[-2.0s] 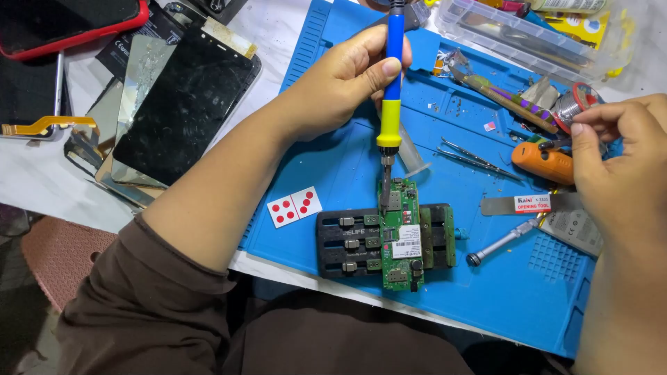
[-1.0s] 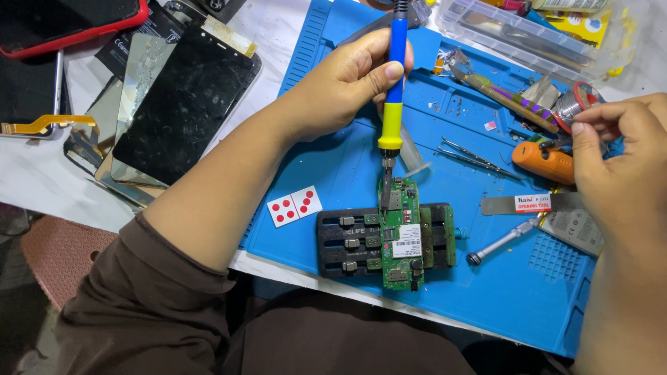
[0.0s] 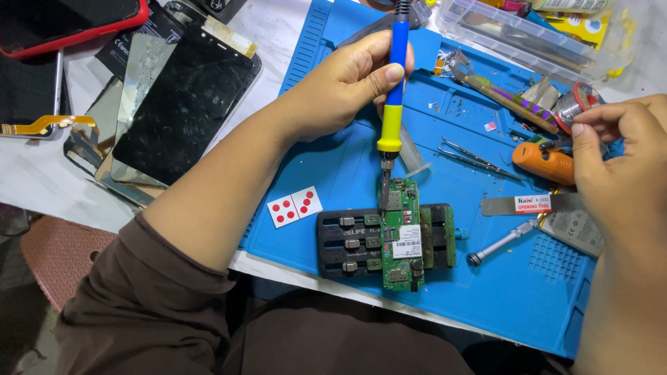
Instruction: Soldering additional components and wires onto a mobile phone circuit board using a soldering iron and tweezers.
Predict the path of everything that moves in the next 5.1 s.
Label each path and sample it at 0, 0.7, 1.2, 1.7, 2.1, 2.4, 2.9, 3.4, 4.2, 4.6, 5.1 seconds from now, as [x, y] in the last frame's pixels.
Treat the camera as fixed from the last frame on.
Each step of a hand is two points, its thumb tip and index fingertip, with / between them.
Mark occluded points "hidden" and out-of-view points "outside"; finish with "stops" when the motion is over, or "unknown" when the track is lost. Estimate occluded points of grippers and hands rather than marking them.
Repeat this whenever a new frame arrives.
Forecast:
thin strand of solder wire: [571, 125] [571, 125] [570, 126] [572, 126] [571, 125] [571, 126] [570, 126] [539, 145] [421, 217] [427, 211] [428, 210]
right hand: [585, 127]/[583, 116] [584, 127]/[582, 117] [585, 127]/[581, 117] [586, 126]/[582, 117] [586, 126]/[581, 116] [585, 127]/[583, 116] [584, 127]/[582, 117] [554, 145]/[553, 138] [437, 212]/[429, 216] [439, 207]/[438, 211] [440, 205]/[439, 212]

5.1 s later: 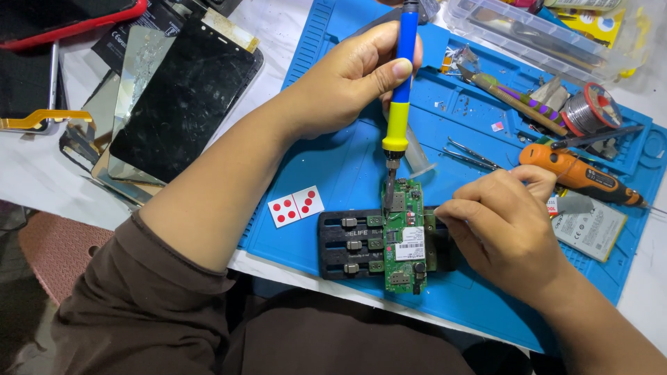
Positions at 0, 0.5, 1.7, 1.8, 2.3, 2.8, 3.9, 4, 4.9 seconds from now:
thin strand of solder wire: [432, 213] [427, 217] [430, 214] [430, 214] [429, 216] [429, 215] [426, 218] [426, 218] [508, 200]

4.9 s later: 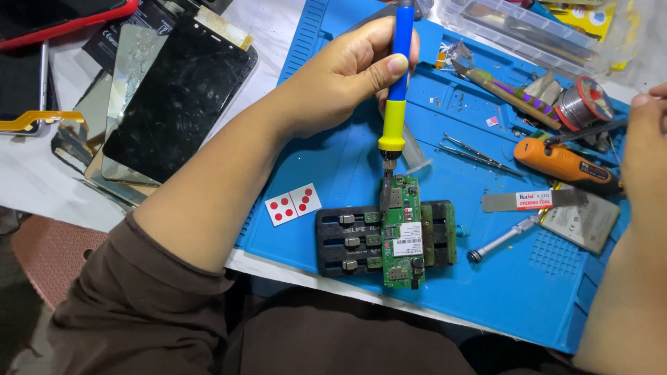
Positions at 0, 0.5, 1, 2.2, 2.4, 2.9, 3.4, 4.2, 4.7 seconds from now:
curved metal tweezers: [477, 157] [477, 157] [477, 157] [483, 192] [481, 227] [434, 245] [440, 239] stops
thin strand of solder wire: [500, 193] [589, 171] stops
left hand: [406, 65]/[416, 69] [398, 64]/[410, 66] [408, 59]/[418, 61] [396, 63]/[408, 64] [396, 60]/[408, 62] [392, 58]/[404, 58] [399, 69]/[408, 70] [406, 75]/[411, 78] [407, 76]/[415, 78]

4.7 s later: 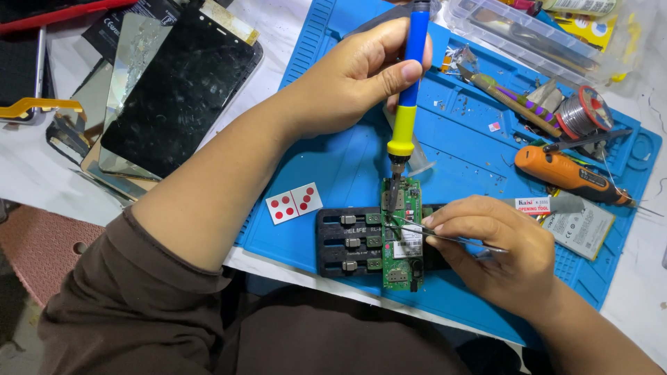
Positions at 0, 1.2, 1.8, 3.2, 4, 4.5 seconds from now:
curved metal tweezers: [448, 235] [467, 225] [462, 230] [451, 229] stops
right hand: [431, 239]/[438, 231] [443, 230]/[458, 214] [444, 231]/[455, 224] [435, 231]/[442, 225] stops

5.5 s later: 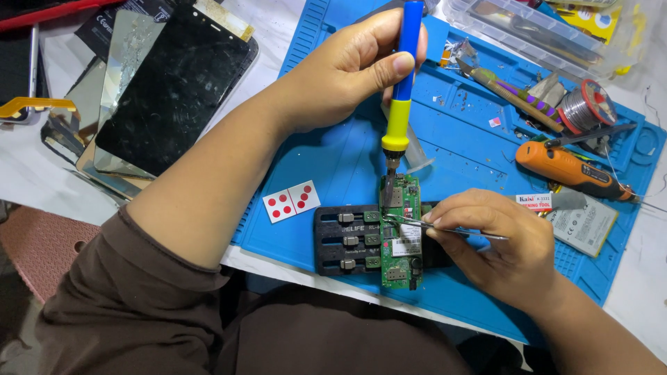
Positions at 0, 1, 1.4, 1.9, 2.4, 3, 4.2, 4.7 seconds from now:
blue and yellow soldering iron: [401, 101] [400, 99] [428, 120] [423, 119] [394, 105] [393, 106] [400, 105] [385, 118]
curved metal tweezers: [448, 228] [450, 230] [468, 248] [465, 246] [446, 234] [443, 233] [445, 235] [437, 235]
left hand: [412, 61]/[421, 64] [410, 58]/[418, 64] [445, 86]/[455, 88] [440, 82]/[453, 85] [407, 64]/[421, 68] [406, 65]/[421, 67] [414, 64]/[421, 69] [396, 82]/[402, 87]
right hand: [431, 232]/[439, 226] [434, 233]/[442, 227] [452, 250]/[458, 242] [449, 251]/[455, 238] [431, 238]/[436, 229] [428, 236]/[433, 229] [432, 240]/[438, 233] [428, 242]/[432, 231]

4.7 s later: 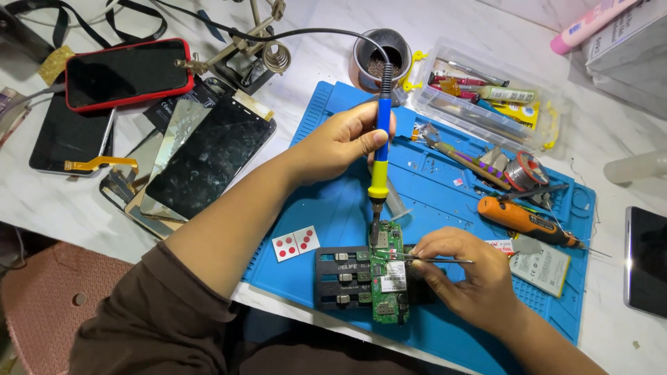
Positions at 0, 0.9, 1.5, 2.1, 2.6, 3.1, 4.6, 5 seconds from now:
blue and yellow soldering iron: [380, 161] [392, 146] stops
curved metal tweezers: [425, 259] [439, 252] [437, 256] [434, 256] [436, 256] [436, 254] [441, 252] [445, 254]
left hand: [389, 134]/[394, 138] [402, 116]/[409, 120] stops
right hand: [417, 265]/[421, 256] [426, 256]/[433, 249] [422, 259]/[431, 252] [421, 259]/[425, 253] [422, 259]/[428, 254] [423, 256]/[429, 251] [428, 255]/[434, 249] [430, 257]/[436, 252]

